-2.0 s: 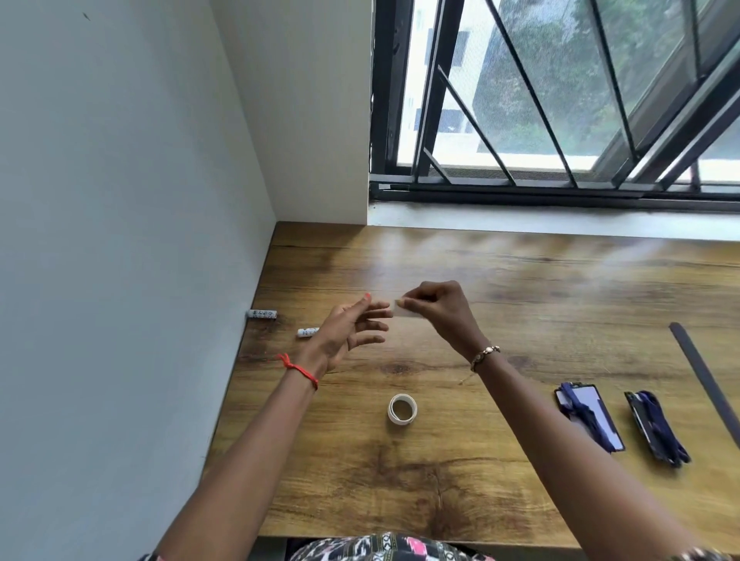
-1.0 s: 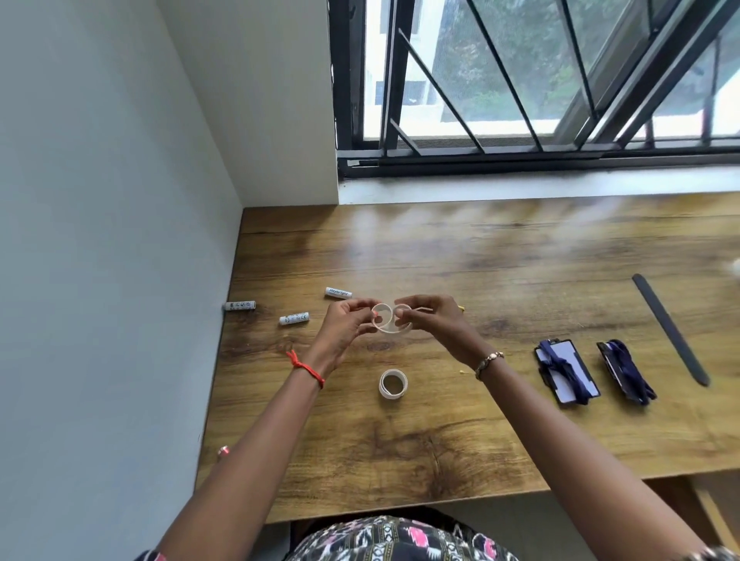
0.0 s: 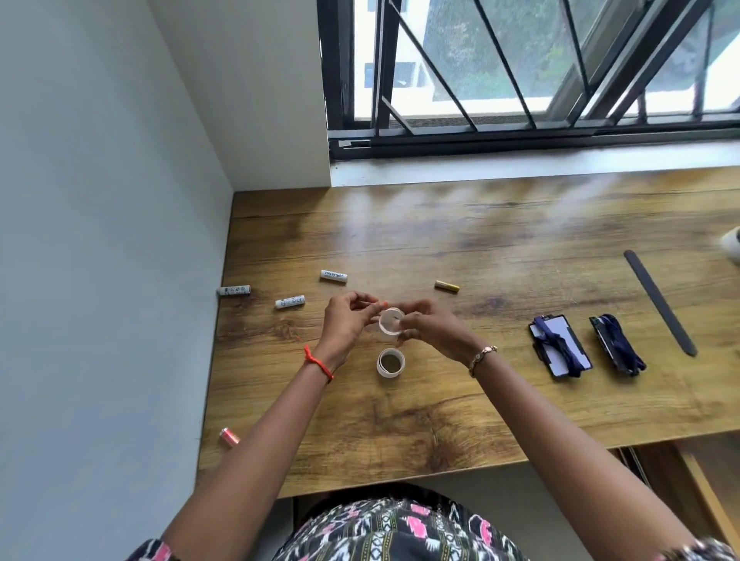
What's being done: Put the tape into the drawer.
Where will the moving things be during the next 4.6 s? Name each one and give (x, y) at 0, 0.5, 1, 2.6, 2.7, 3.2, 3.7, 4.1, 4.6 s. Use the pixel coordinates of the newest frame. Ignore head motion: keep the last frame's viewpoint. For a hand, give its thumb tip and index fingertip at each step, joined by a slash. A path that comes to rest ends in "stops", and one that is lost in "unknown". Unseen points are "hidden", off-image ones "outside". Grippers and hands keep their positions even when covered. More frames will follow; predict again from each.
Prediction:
white slap band: (392, 322) (436, 340) (513, 378) (731, 515) (719, 511) (715, 507) stops
white slap band: (391, 363) (392, 362) (466, 373) (716, 477) (709, 475) (697, 472) (685, 469) stops
left hand: (386, 307)/(378, 303) (398, 355)/(387, 354) (448, 369)/(456, 371) (703, 461)/(693, 461) (702, 459)/(691, 458) (708, 465)/(695, 455) outside outside outside
right hand: (394, 325)/(380, 316) (439, 332)/(439, 327) (518, 373)/(517, 368) (735, 519)/(732, 517) (724, 516)/(720, 513) (737, 507)/(732, 509) outside outside outside

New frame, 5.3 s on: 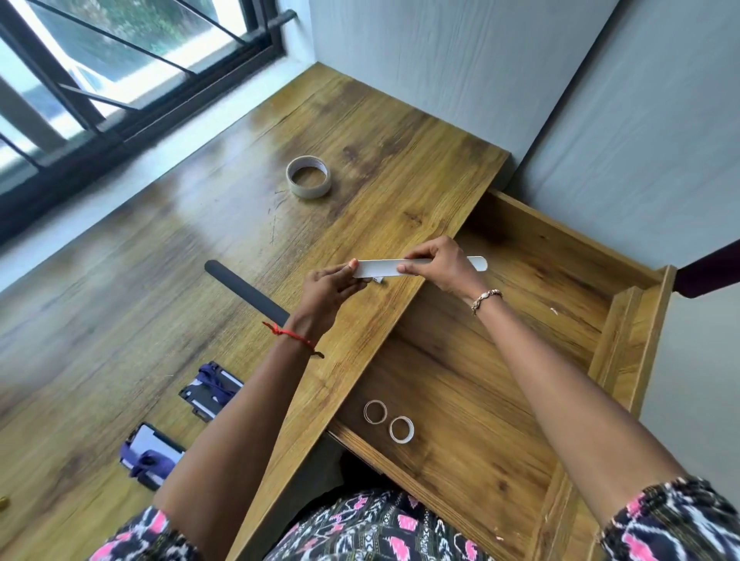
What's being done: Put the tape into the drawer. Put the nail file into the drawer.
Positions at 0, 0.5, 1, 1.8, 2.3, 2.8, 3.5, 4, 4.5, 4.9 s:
white slap band: (410, 267) (384, 269) (403, 281) (438, 402) (420, 400) stops
black slap band: (249, 294) (249, 294) (249, 294) (249, 294) (249, 294) (249, 294) (249, 292) (251, 290) (263, 283) (269, 275)
left hand: (354, 262)/(364, 267) (371, 252)/(392, 262) (390, 271)/(404, 276) (404, 401)/(399, 397) (398, 396)/(400, 391) (344, 332)/(356, 320) (225, 280)/(207, 262) (215, 278)/(217, 268) (233, 282)/(228, 272) (287, 291)/(274, 269)
right hand: (394, 268)/(398, 263) (375, 275)/(379, 264) (392, 300)/(392, 272) (434, 419)/(430, 392) (424, 411)/(417, 384) (380, 307)/(376, 311) (265, 310)/(277, 300) (283, 300)/(279, 293) (288, 290)/(289, 288) (288, 288)/(282, 267)

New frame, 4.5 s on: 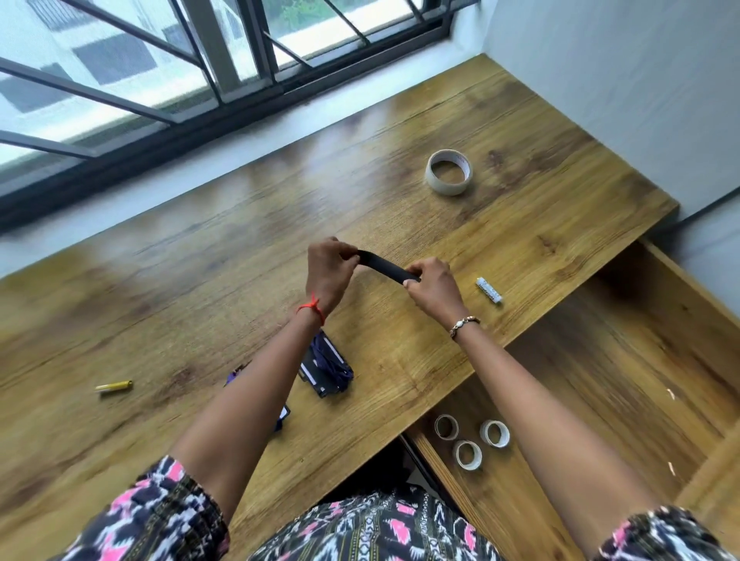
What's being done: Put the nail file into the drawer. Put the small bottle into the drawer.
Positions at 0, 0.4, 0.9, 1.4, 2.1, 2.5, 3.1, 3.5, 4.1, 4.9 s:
black slap band: (385, 267) (396, 263) (424, 284) (490, 345) (473, 401) stops
white battery: (489, 290) (489, 290) (489, 290) (489, 290) (489, 290) (489, 290) (481, 286) (467, 276) (397, 283) (287, 294)
left hand: (358, 257)/(355, 247) (410, 284)/(400, 257) (421, 290)/(406, 261) (484, 359)/(493, 336) (486, 379)/(492, 343) (469, 354)/(477, 332) (419, 321)/(406, 278) (392, 310)/(395, 276) (360, 285)/(357, 254) (139, 373)/(118, 356)
right hand: (406, 282)/(406, 280) (410, 281)/(407, 257) (436, 278)/(426, 271) (500, 346)/(490, 334) (491, 399)/(491, 393) (553, 338)/(544, 341) (484, 286)/(482, 280) (464, 279)/(465, 281) (409, 247)/(410, 254) (258, 289)/(260, 293)

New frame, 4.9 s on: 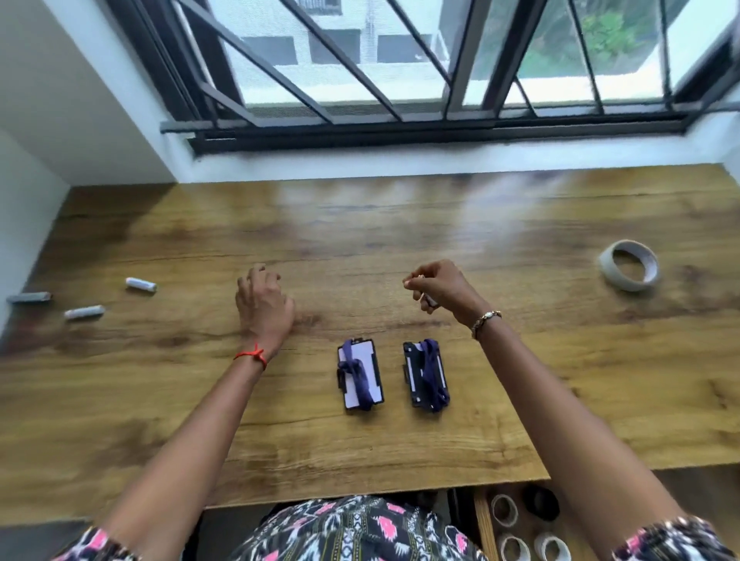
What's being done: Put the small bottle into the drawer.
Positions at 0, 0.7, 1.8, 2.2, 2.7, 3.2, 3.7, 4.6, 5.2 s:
white battery: (429, 301) (324, 296) (277, 406) (213, 369) (141, 318) (134, 296) (125, 309) (109, 332) (141, 371)
yellow battery: (276, 300) (288, 300) (265, 411) (199, 376) (131, 320) (128, 298) hidden hidden (131, 377)
white battery: (83, 312) (83, 312) (83, 312) (83, 312) (83, 312) (93, 298) hidden hidden hidden
white battery: (30, 297) (30, 297) (30, 297) (30, 297) (30, 297) (30, 297) (12, 335) outside (8, 452)
white battery: (141, 285) (141, 285) (141, 285) (141, 285) (141, 285) (141, 285) (136, 283) (110, 327) (137, 362)
red battery: hidden outside outside outside outside outside outside outside (23, 467)
left hand: (286, 300)/(277, 279) (306, 314)/(289, 258) (182, 411)/(188, 396) (88, 396)/(102, 380) (57, 328)/(70, 297) (91, 310)/(99, 308) (8, 302)/(27, 292) outside (8, 445)/(13, 460)
right hand: (408, 284)/(406, 288) (307, 280)/(307, 283) (244, 395)/(242, 374) (189, 360)/(178, 345) (123, 302)/(120, 300) (127, 291)/(122, 279) (122, 283)/(133, 274) (91, 322)/(90, 329) (123, 359)/(119, 360)

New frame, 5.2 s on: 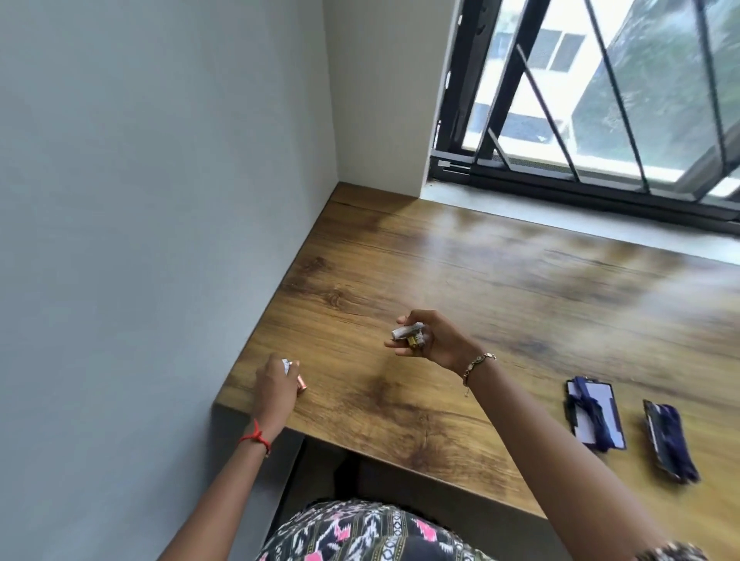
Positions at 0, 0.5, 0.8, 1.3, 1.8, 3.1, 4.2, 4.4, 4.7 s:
white battery: (421, 339) (510, 425) (551, 502) outside outside outside outside outside outside
yellow battery: (413, 341) (503, 431) (578, 541) outside outside outside outside outside outside
white battery: (286, 367) (453, 429) (514, 514) outside outside outside hidden hidden hidden
white battery: (406, 331) (488, 406) (553, 500) outside outside outside outside outside outside
red battery: (301, 383) (469, 420) (539, 508) outside outside outside outside outside outside
left hand: (294, 361)/(289, 374) (462, 401)/(475, 404) (541, 496)/(547, 489) outside outside outside outside outside outside
right hand: (402, 324)/(398, 324) (474, 403)/(474, 407) (544, 508)/(539, 491) outside outside outside outside outside outside

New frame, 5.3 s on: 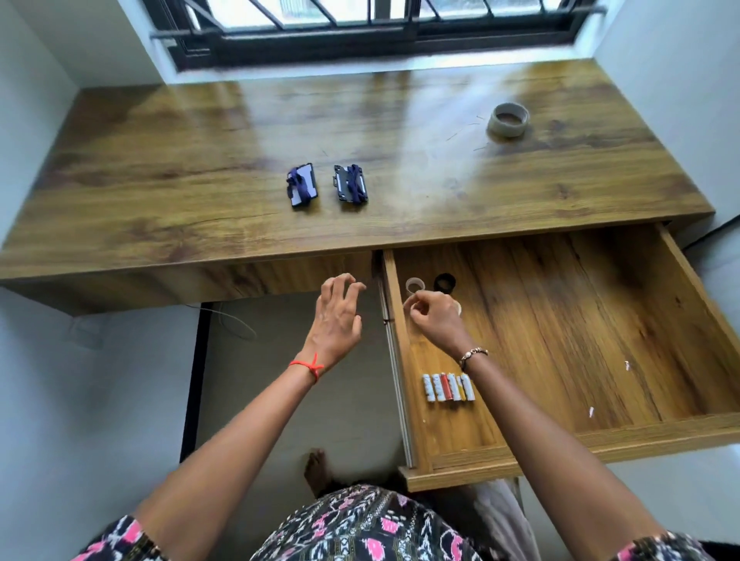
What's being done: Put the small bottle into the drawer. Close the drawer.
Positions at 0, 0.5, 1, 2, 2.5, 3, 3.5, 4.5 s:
white-faced badge holder with blue lanyard: (302, 185) (302, 185) (302, 185) (303, 184) (295, 237) (346, 317) (458, 320) (489, 307)
black badge holder with blue lanyard: (350, 184) (350, 184) (350, 184) (351, 179) (359, 227) (410, 321) (518, 344) (530, 304)
left hand: (353, 315)/(361, 286) (273, 282)/(280, 264) (269, 217)/(258, 205) (310, 183)/(293, 174) (300, 234)/(289, 226) (352, 319)/(343, 305) (463, 315)/(455, 306) (495, 300)/(476, 296)
right hand: (411, 309)/(406, 306) (351, 276)/(341, 278) (339, 202)/(342, 205) (342, 180)/(353, 167) (346, 216)/(368, 209) (402, 316)/(410, 310) (510, 337)/(516, 326) (532, 298)/(541, 289)

